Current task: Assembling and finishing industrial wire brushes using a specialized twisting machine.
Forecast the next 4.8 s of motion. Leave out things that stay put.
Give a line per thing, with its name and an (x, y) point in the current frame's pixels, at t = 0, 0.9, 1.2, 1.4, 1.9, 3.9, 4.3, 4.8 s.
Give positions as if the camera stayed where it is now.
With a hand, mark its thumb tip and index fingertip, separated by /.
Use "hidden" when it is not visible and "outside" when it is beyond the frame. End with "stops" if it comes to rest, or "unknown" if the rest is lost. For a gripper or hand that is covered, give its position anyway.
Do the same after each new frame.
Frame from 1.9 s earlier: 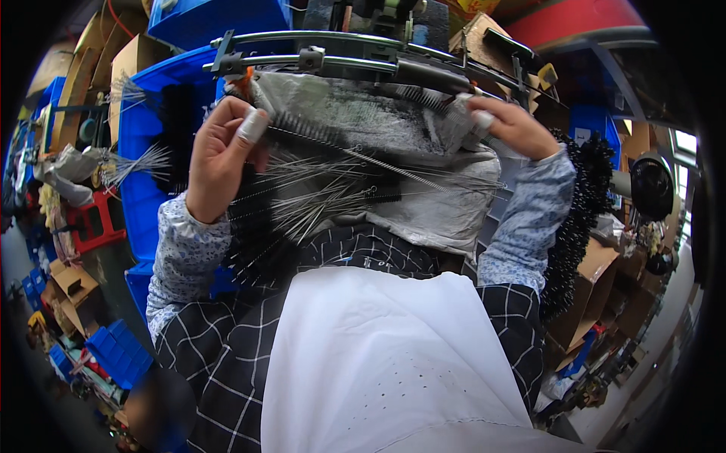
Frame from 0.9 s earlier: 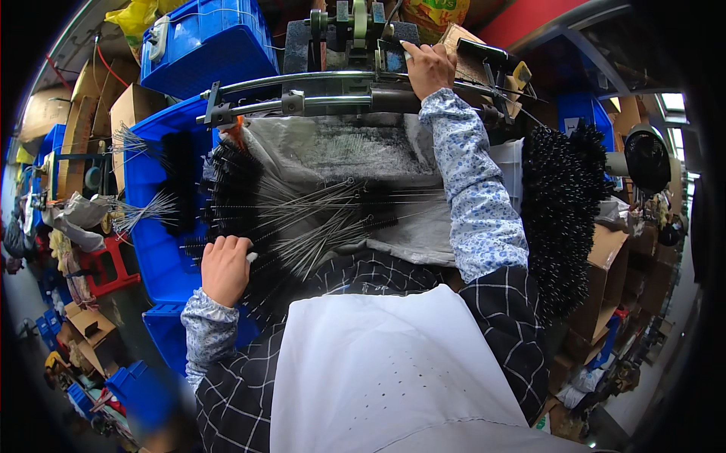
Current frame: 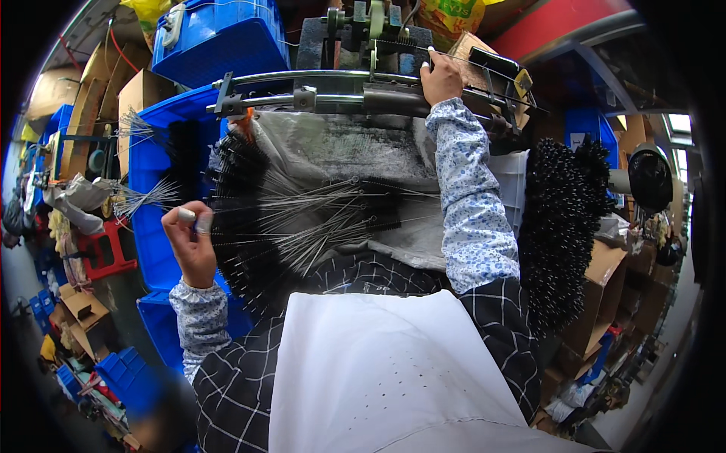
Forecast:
black bristle wire brush: (431, 52) (419, 49) (449, 49) (454, 71) hidden hidden hidden hidden
black bristle wire brush: (255, 207) (203, 225) (267, 184) (286, 180) (318, 191) (425, 50) (403, 44) (410, 47)
black bristle wire brush: hidden hidden hidden hidden hidden (192, 237) (176, 248) (196, 233)
left hand: (199, 214)/(182, 210) (125, 226)/(104, 215) (183, 165)/(167, 143) (212, 160)/(200, 140) (268, 183)/(254, 158) (98, 254)/(102, 229) (97, 261)/(102, 247) (102, 250)/(105, 231)
right hand: (425, 65)/(430, 50) (419, 62)/(423, 49) (459, 50)/(461, 46) (472, 82)/(465, 73) (327, 194)/(318, 204) (425, 65)/(432, 51) (406, 62)/(411, 47) (409, 63)/(413, 49)

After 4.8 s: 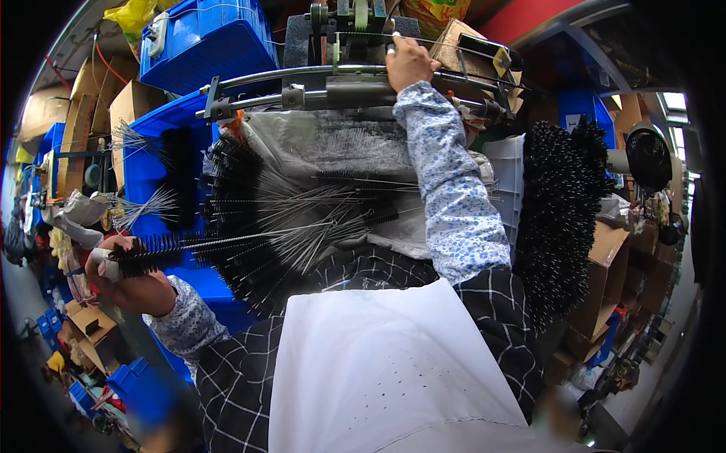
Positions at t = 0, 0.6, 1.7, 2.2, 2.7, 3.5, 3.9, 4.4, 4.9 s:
black bristle wire brush: (389, 35) (438, 44) hidden hidden hidden hidden hidden hidden hidden
black bristle wire brush: (187, 247) (256, 187) (428, 59) (423, 45) (406, 35) (393, 35) (429, 37) hidden hidden
black bristle wire brush: hidden hidden (229, 238) (122, 251) (161, 250) (166, 244) (248, 192) (323, 174) (425, 61)
left hand: (97, 275)/(99, 255) (166, 174)/(174, 167) (171, 242)/(173, 239) (87, 275)/(76, 276) (101, 249)/(81, 256) (110, 248)/(93, 252) (166, 172)/(173, 167) (269, 184)/(264, 179) (205, 221)/(200, 218)
right hand: (389, 51)/(392, 37) (460, 52)/(456, 46) (403, 49)/(400, 40) (405, 44)/(390, 28) (405, 53)/(410, 36) (397, 50)/(400, 36) (447, 40)/(448, 36) (337, 173)/(326, 167) (405, 49)/(404, 38)

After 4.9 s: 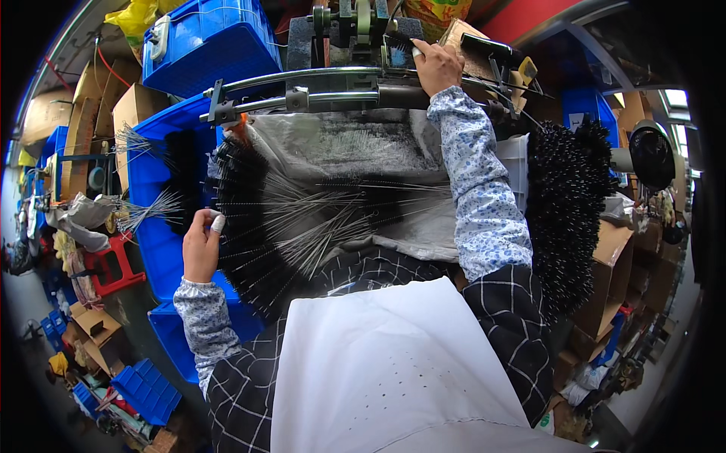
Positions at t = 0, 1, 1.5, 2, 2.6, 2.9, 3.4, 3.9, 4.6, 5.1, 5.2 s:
black bristle wire brush: (437, 66) (410, 39) (372, 34) (427, 37) hidden hidden hidden hidden hidden hidden hidden
black bristle wire brush: hidden (163, 230) (157, 246) (199, 209) (345, 173) (437, 64) (434, 59) (431, 45) (402, 38) (400, 35) (430, 42)
black bristle wire brush: hidden hidden hidden hidden hidden hidden (257, 222) (208, 214) (149, 288) (178, 252) (186, 244)
left hand: (217, 217)/(211, 215) (100, 240)/(100, 229) (81, 261)/(84, 243) (125, 208)/(109, 195) (295, 172)/(291, 161) (223, 234)/(214, 233) (220, 226)/(215, 226) (150, 221)/(151, 209) (73, 297)/(80, 290) (102, 263)/(103, 244) (111, 250)/(109, 232)
right hand: (417, 53)/(416, 42) (410, 54)/(414, 38) (382, 49)/(380, 40) (440, 42)/(443, 36) (357, 169)/(344, 163) (420, 54)/(417, 43) (411, 52)/(406, 40) (421, 49)/(416, 31) (400, 53)/(405, 38) (405, 51)/(408, 36) (427, 53)/(430, 39)

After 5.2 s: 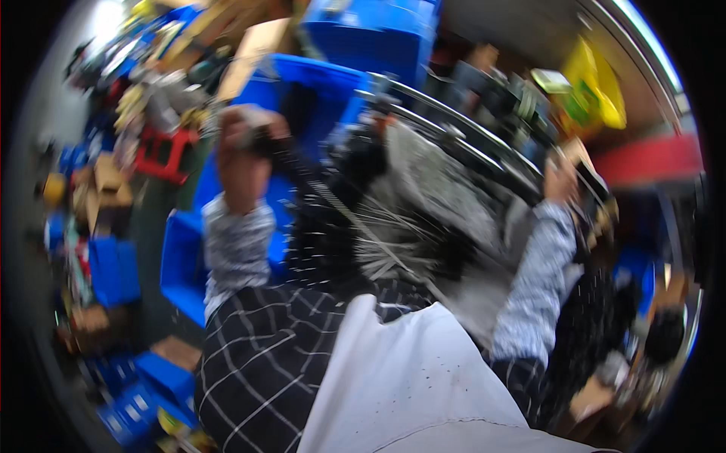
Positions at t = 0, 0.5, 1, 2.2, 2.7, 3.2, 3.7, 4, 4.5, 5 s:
black bristle wire brush: (556, 153) (574, 165) hidden (499, 245) stops
black bristle wire brush: (315, 185) (350, 184) (361, 173) (362, 236) (462, 255) (521, 244) (553, 174) (553, 174) (556, 161) (555, 152)
black bristle wire brush: hidden hidden hidden hidden hidden hidden hidden hidden (348, 212) (258, 195)
pile of black wire brushes: (346, 221) (346, 221) (346, 221) (346, 221) (337, 231) (360, 192) (404, 199) stops
left hand: (236, 133)/(246, 117) (308, 123)/(314, 116) (316, 119)/(323, 120) (303, 188)/(307, 176) (352, 310)/(361, 294) (339, 234)/(365, 224) (343, 251)/(347, 228) (323, 215)/(323, 197) (312, 191)/(310, 186) (165, 162)/(174, 136)
right hand: (550, 161)/(557, 151) (582, 180)/(579, 175) (448, 306)/(450, 288) (471, 235)/(456, 217) (450, 248)/(443, 235) (515, 238)/(518, 222) (545, 159)/(547, 148) (543, 156)/(544, 146) (551, 155)/(543, 136) (547, 163)/(558, 154)

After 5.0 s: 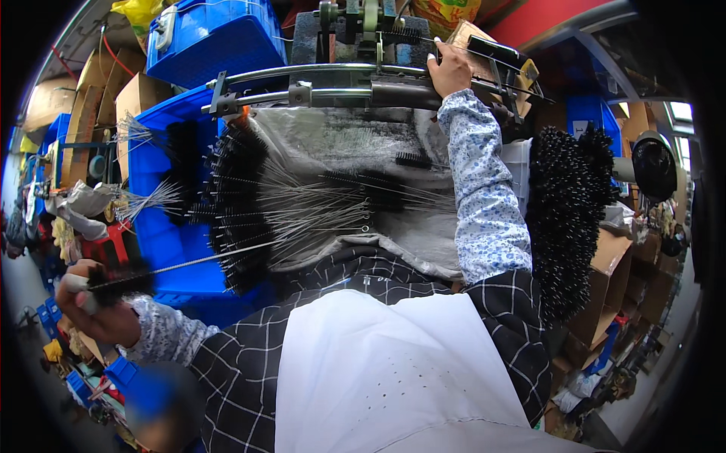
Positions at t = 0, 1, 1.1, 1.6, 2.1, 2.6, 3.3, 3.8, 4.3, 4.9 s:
black bristle wire brush: (433, 42) (420, 41) (427, 42) (441, 125) hidden hidden hidden hidden hidden hidden
black bristle wire brush: (153, 272) (197, 235) (199, 232) (297, 198) (447, 68) (440, 59) (424, 40) (380, 32) (446, 40) hidden
black bristle wire brush: hidden hidden hidden hidden hidden (257, 227) (119, 251) (137, 247) (191, 192) (342, 174)
left hand: (78, 302)/(74, 274) (108, 245)/(111, 227) (113, 236)/(115, 215) (222, 170)/(229, 162) (220, 224)/(213, 223) (220, 230)/(217, 229) (79, 257)/(62, 264) (90, 253)/(74, 254) (126, 198)/(117, 183) (286, 162)/(288, 148)
right hand: (430, 57)/(438, 42) (421, 55)/(425, 41) (436, 48)/(442, 38) (453, 128)/(439, 115) (427, 56)/(425, 44) (422, 50)/(412, 36) (424, 55)/(429, 39) (379, 50)/(385, 35) (453, 40)/(457, 35) (354, 178)/(337, 174)

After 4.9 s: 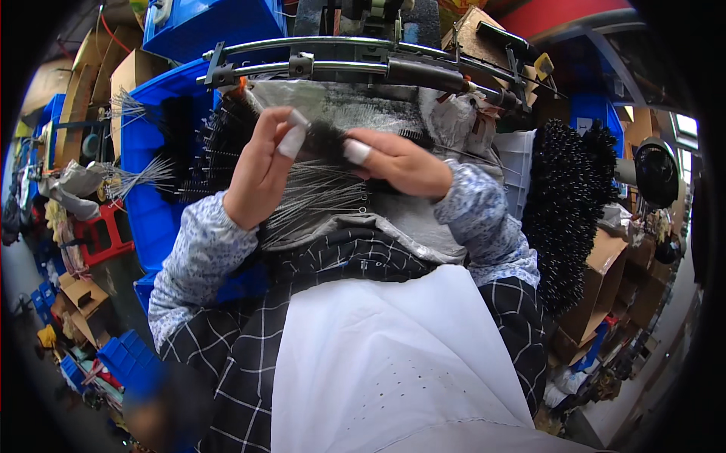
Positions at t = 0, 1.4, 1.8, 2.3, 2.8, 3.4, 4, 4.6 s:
black bristle wire brush: (346, 147) (451, 24) (433, 19) (397, 9) (462, 23) hidden hidden hidden
black bristle wire brush: hidden (133, 190) (122, 226) (175, 189) (225, 128) (343, 145) (451, 41) (449, 21)
black bristle wire brush: hidden hidden hidden hidden hidden hidden (228, 196) (130, 185)
left hand: (286, 131)/(289, 116) (89, 210)/(85, 200) (63, 246)/(56, 230) (84, 201)/(84, 178) (146, 126)/(148, 109) (274, 127)/(280, 113) (180, 192)/(179, 194) (86, 200)/(75, 196)
right hand: (359, 153)/(340, 148) (446, 37)/(459, 21) (433, 33)/(440, 19) (401, 26)/(405, 17) (474, 27)/(476, 21) (356, 137)/(344, 128) (437, 31)/(432, 19) (446, 37)/(455, 23)

